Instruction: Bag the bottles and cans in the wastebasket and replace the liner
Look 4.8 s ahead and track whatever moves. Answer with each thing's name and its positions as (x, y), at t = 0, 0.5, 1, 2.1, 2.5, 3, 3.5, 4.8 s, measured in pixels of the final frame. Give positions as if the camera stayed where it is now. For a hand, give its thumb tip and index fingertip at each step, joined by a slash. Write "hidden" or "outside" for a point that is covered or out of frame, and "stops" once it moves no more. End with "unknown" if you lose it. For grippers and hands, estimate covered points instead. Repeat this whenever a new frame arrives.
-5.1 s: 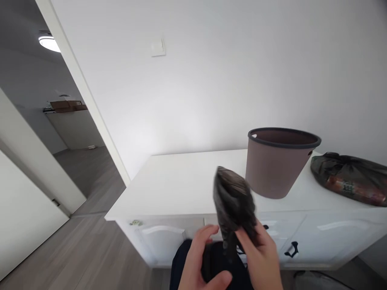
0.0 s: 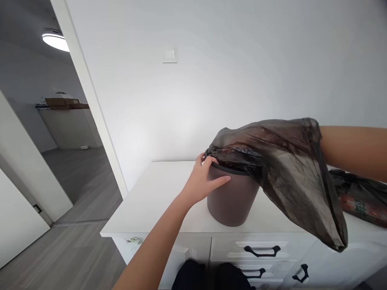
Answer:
dark translucent new bin liner: hidden hidden (253, 171) (230, 168) (240, 167) (250, 164) (278, 154) (286, 152)
brown plastic wastebasket: (233, 192) (236, 190) (223, 187) (240, 194) (240, 194) (249, 191) (275, 180) (279, 174)
left hand: (230, 178)/(221, 167) (226, 182)/(218, 169) (219, 145)/(217, 136) (203, 161)/(197, 158) (222, 181)/(225, 181) (239, 168)/(229, 155) (273, 159)/(258, 156) unknown

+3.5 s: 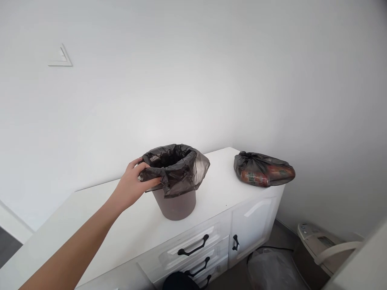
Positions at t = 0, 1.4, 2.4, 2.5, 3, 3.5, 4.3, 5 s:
dark translucent used trash bag: (263, 170) (257, 174) (185, 272) outside (119, 245) (122, 244) (112, 246) (119, 242)
dark translucent new bin liner: (175, 168) (194, 161) stops
brown plastic wastebasket: (176, 193) (196, 182) stops
right hand: (245, 247)/(247, 233) (252, 155)/(247, 155) unknown

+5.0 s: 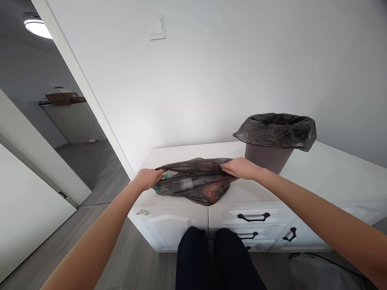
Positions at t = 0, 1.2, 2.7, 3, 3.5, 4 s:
dark translucent used trash bag: (195, 180) (209, 178) (193, 186) (193, 186) (193, 186) (194, 180)
clear bottle with teal cap: (177, 184) (183, 176) (132, 168) (145, 165) stops
left hand: (165, 175)/(164, 177) (175, 185)/(178, 167) (137, 248)/(140, 203) (129, 204)/(129, 195) (145, 202)/(148, 191) (187, 182)/(188, 183)
right hand: (224, 169)/(225, 172) (200, 184)/(191, 173) (125, 178)/(135, 164) (139, 172)/(149, 161) (149, 178)/(154, 160) (197, 186)/(197, 191)

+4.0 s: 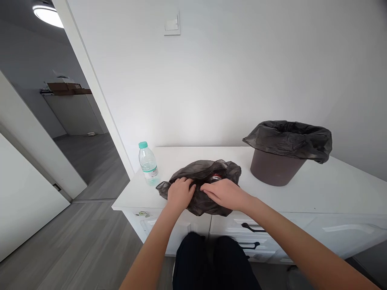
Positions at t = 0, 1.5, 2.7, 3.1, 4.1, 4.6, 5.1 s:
dark translucent used trash bag: (203, 184) (226, 187) (211, 199) (211, 198) (213, 191) (213, 191) (218, 189)
clear bottle with teal cap: hidden (192, 169) (161, 153) (156, 158) (156, 153) stops
orange soda can: hidden hidden hidden hidden (224, 173) (222, 153) (179, 154)
left hand: (194, 185)/(193, 185) (196, 172)/(195, 160) (193, 197)/(195, 187) (193, 198)/(196, 188) (194, 193)/(196, 185) stops
right hand: (206, 190)/(204, 196) (194, 177)/(189, 159) (155, 139)/(157, 138) (146, 144)/(151, 143) (219, 182)/(222, 174) (227, 144)/(218, 150) (172, 163)/(177, 156)

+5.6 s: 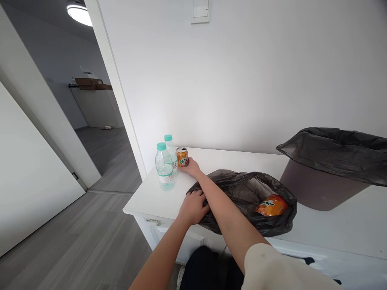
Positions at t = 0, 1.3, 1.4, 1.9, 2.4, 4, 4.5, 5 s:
dark translucent used trash bag: (245, 201) (245, 217) (245, 216) (264, 218) (255, 205) hidden (261, 217) (256, 227)
orange soda can: (272, 206) (287, 254) (288, 254) (285, 250) (276, 275) (268, 217) (185, 174) (185, 172)
left hand: (211, 204)/(211, 200) (213, 198)/(212, 195) (214, 199)/(211, 196) (249, 225)/(253, 209) (264, 247)/(272, 236) unknown
right hand: (180, 171)/(185, 161) (315, 278)/(278, 240) (314, 279)/(282, 241) (280, 223)/(271, 211) (271, 203)/(265, 190) (281, 266)/(253, 210) (179, 183)/(188, 170) (283, 245)/(274, 224)

